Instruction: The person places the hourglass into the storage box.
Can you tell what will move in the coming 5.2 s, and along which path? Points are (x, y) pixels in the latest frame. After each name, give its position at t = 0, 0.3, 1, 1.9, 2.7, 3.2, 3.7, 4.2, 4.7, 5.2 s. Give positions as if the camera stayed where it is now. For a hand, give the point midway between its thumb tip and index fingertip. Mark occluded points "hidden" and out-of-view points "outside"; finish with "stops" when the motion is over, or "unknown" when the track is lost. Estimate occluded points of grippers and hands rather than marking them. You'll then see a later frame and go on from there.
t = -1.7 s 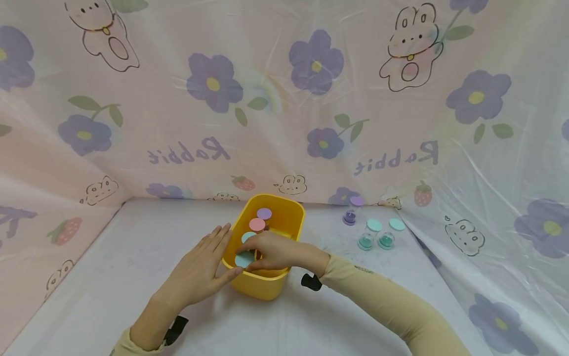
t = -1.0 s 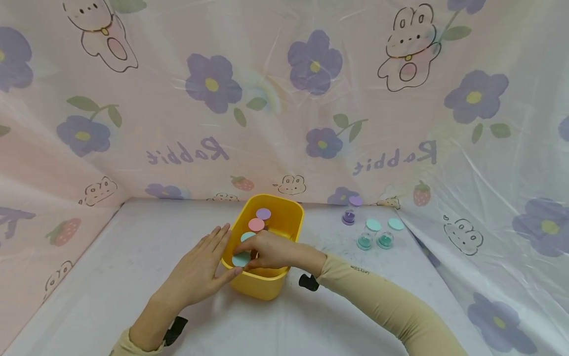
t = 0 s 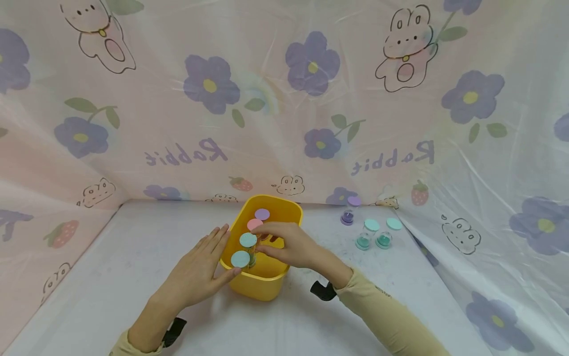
teal hourglass: (367, 234) (367, 234) (367, 234) (367, 234) (366, 235) (366, 235) (363, 232) (354, 221) (340, 207) (321, 201)
right hand: (256, 244) (271, 236) (330, 213) (374, 217) (374, 222) (373, 223) (371, 220) (362, 208) (347, 195) (326, 188)

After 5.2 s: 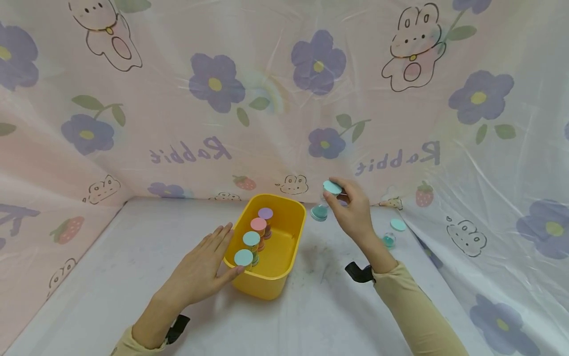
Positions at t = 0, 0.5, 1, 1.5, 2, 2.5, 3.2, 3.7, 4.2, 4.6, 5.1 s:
teal hourglass: (325, 201) (304, 201) (290, 211) (283, 220) (281, 226) stops
right hand: (330, 187) (306, 189) (289, 201) (281, 213) (281, 220) (280, 224) (280, 224) (283, 219) (295, 209) (320, 203) (361, 205)

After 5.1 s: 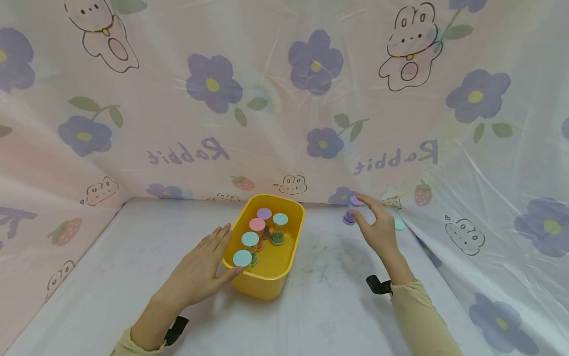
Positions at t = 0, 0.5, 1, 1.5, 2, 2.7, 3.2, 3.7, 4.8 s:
teal hourglass: (397, 228) (397, 228) (397, 228) (391, 234) (391, 233) (385, 234) (376, 226) (364, 221) (327, 209)
right hand: (359, 204) (391, 211) (401, 219) (402, 223) (399, 224) (395, 224) (384, 216) (372, 210) (335, 196)

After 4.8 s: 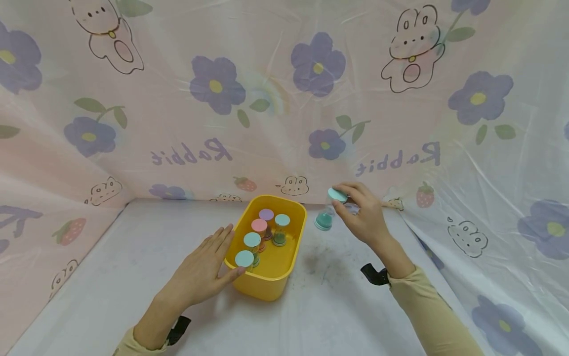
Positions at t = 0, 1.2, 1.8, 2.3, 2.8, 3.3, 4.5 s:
teal hourglass: (330, 209) (284, 224) (280, 234) (276, 239) stops
right hand: (337, 196) (286, 215) (279, 229) (275, 234) (273, 238) (273, 238) (310, 209)

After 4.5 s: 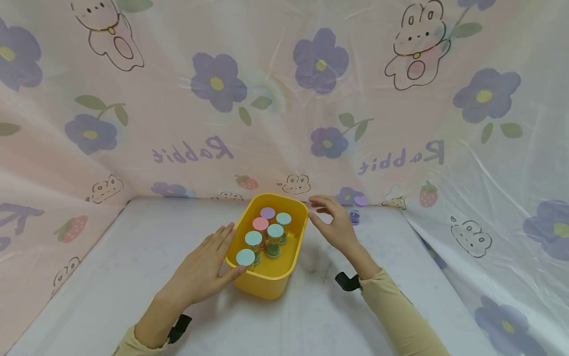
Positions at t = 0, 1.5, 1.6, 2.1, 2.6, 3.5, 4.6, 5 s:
purple hourglass: (357, 210) (357, 210) (356, 210) (357, 210) (356, 212) (349, 212) (324, 206) (305, 213)
right hand: (312, 208) (362, 194) (363, 195) (362, 200) (362, 203) (355, 202) (329, 196) (308, 202)

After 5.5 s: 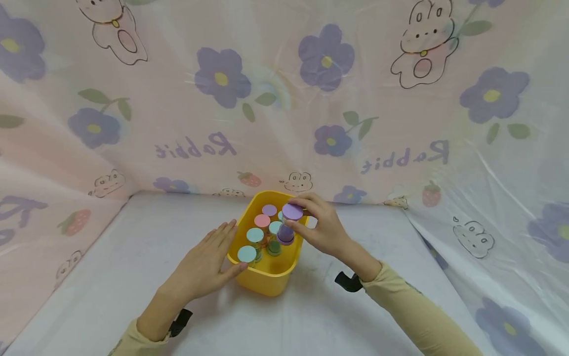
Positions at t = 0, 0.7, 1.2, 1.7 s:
purple hourglass: (289, 223) (276, 239) (273, 245) (271, 250)
right hand: (289, 215) (275, 232) (272, 239) (271, 246)

